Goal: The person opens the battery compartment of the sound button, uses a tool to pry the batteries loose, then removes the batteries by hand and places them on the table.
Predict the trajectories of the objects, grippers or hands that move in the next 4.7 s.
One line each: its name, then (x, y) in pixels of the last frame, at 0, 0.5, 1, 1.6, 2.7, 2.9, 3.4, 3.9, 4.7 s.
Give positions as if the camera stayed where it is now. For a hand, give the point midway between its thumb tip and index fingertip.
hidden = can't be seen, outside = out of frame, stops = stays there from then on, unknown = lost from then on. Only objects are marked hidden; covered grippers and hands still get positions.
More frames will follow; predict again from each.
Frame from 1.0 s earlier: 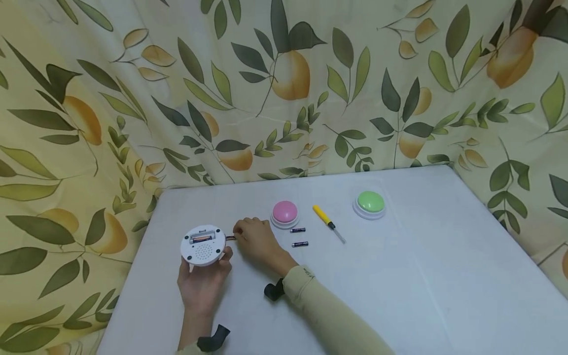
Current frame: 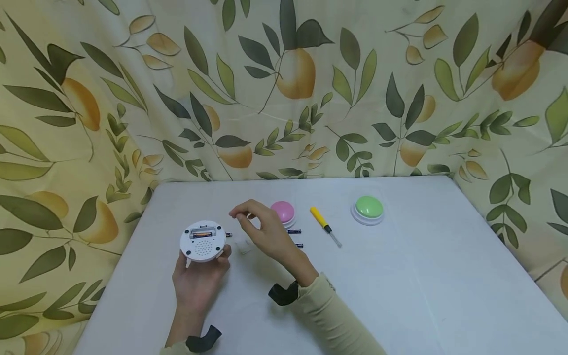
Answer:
blue sound button with white base: (202, 242) (207, 241) (211, 243) (216, 244) (212, 243) (210, 242) (208, 243) (194, 242) (184, 241)
black and orange battery: (202, 234) (207, 235) (213, 236) (222, 236) (225, 229) (228, 224) (233, 222) (231, 227) (226, 245)
left hand: (205, 236) (209, 237) (215, 239) (220, 239) (215, 237) (212, 237) (209, 237) (195, 237) (186, 238)
right hand: (244, 217) (230, 235) (222, 239) (223, 238) (228, 230) (232, 225) (237, 221) (237, 227) (230, 245)

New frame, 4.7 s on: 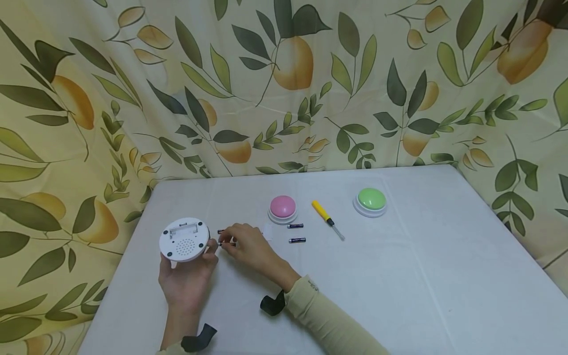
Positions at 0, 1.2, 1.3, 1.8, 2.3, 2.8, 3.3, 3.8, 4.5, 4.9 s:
blue sound button with white base: (184, 240) (186, 239) (186, 240) (187, 239) (189, 240) (196, 238) (193, 226) (208, 211) (224, 206) (225, 201)
black and orange battery: (226, 242) (227, 254) (227, 254) (227, 255) (229, 253) (231, 253) stops
left hand: (185, 236) (188, 235) (188, 235) (189, 235) (190, 235) (198, 234) (194, 222) (206, 205) (228, 195) (235, 190)
right hand: (231, 242) (236, 253) (237, 252) (237, 253) (239, 250) (241, 245) (248, 239) (260, 232) (285, 217) (306, 196)

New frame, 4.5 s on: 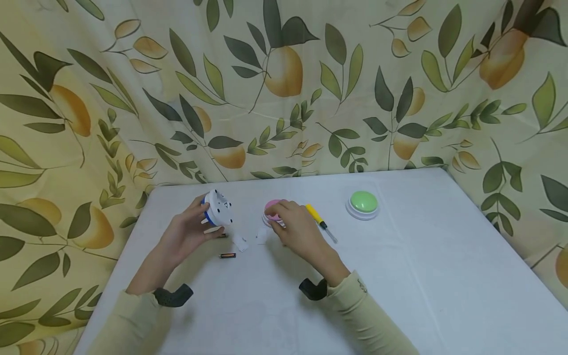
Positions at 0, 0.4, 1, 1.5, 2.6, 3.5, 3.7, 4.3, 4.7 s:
blue sound button with white base: (217, 209) (218, 204) (223, 197) (226, 198) (234, 206) (234, 209) (234, 210) (229, 207) (229, 207)
green sound button with white base: (363, 203) (363, 203) (363, 203) (363, 203) (363, 203) (362, 201) (361, 201) (355, 199) (345, 197)
left hand: (222, 198) (228, 194) (237, 191) (243, 195) (249, 205) (248, 208) (248, 209) (261, 202) (285, 208)
right hand: (278, 219) (297, 199) (334, 179) (352, 177) (371, 193) (369, 203) (369, 203) (363, 198) (354, 196)

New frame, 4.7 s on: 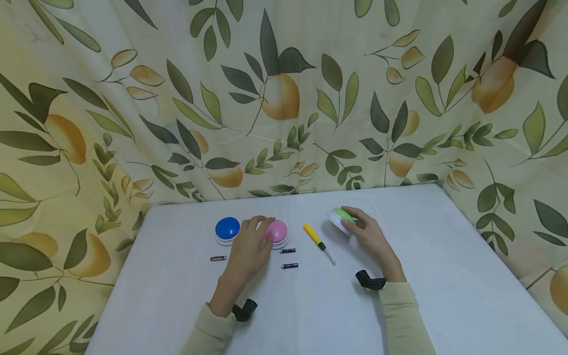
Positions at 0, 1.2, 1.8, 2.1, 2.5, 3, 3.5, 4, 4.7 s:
green sound button with white base: (343, 220) (309, 236) (303, 237) (297, 237) (285, 242) (285, 247) stops
white battery cover: hidden (303, 236) (298, 237) (293, 237) (285, 236) (285, 241) (285, 238) (284, 241) hidden
left hand: (283, 228) (303, 234) (301, 228) (295, 226) (292, 225) (294, 228) stops
right hand: (352, 214) (325, 220) (321, 221) (316, 223) (308, 231) (305, 241) (306, 240) (304, 244) (301, 249)

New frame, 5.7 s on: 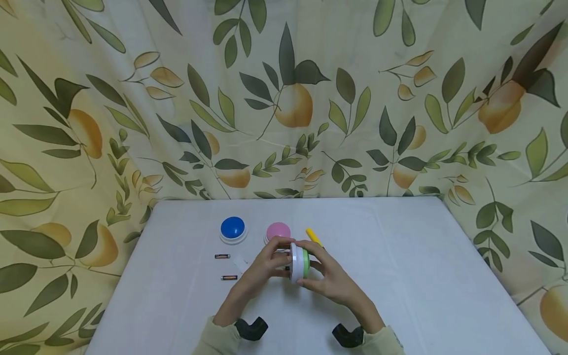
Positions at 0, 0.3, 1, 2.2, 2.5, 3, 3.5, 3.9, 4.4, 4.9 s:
green sound button with white base: (299, 263) (301, 261) (294, 252) (295, 251) stops
right hand: (305, 261) (307, 260) (302, 253) (302, 253) (302, 251) stops

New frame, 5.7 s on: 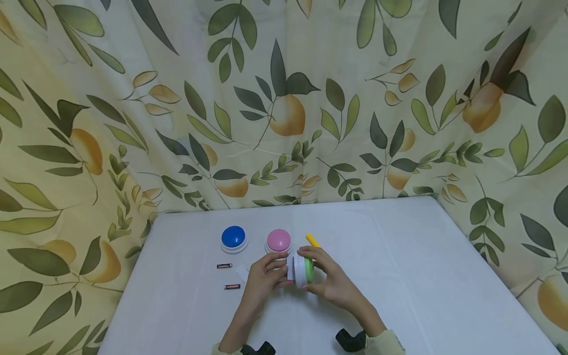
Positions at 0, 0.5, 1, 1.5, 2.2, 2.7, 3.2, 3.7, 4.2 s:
green sound button with white base: (303, 270) (309, 268) (325, 269) (343, 273) (354, 278) stops
white battery cover: (290, 268) (294, 260) (303, 242) (320, 235) (336, 233) (339, 234) stops
left hand: (297, 261) (298, 253) (312, 236) (329, 230) (345, 228) (346, 230) (346, 232) (336, 242) (332, 252)
right hand: (310, 269) (316, 267) (334, 268) (353, 272) (367, 278) (368, 277) stops

